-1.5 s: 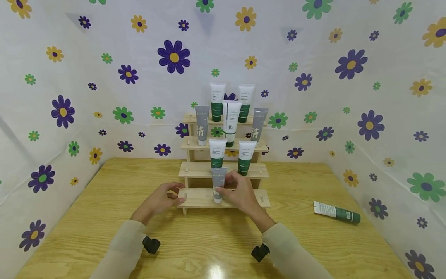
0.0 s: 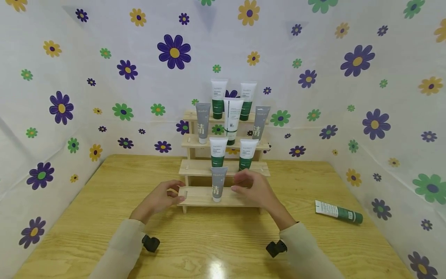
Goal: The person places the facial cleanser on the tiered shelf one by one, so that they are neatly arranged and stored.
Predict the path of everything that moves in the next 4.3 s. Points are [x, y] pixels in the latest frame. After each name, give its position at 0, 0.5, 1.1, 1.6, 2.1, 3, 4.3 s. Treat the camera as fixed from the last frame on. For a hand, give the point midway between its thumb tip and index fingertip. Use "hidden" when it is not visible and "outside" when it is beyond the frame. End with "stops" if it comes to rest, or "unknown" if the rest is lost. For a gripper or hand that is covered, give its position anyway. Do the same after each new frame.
white and green facial cleanser tube: [339, 212] [339, 212] [339, 212] [339, 212] [339, 212] [337, 211] [320, 194]
right hand: [234, 183] [257, 181] [289, 183] [313, 191] [332, 200] [334, 210] [317, 190]

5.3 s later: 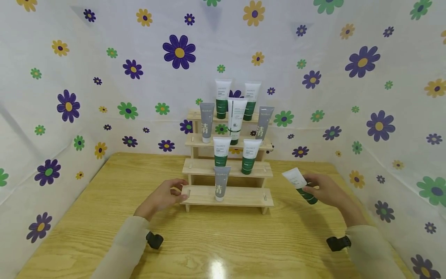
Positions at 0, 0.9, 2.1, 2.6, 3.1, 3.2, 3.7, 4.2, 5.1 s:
white and green facial cleanser tube: [301, 186] [288, 182] [267, 182] [261, 182] [255, 183] [254, 183] [252, 185] [249, 185] [249, 186]
right hand: [299, 183] [287, 178] [268, 178] [262, 177] [257, 179] [255, 179] [253, 180] stops

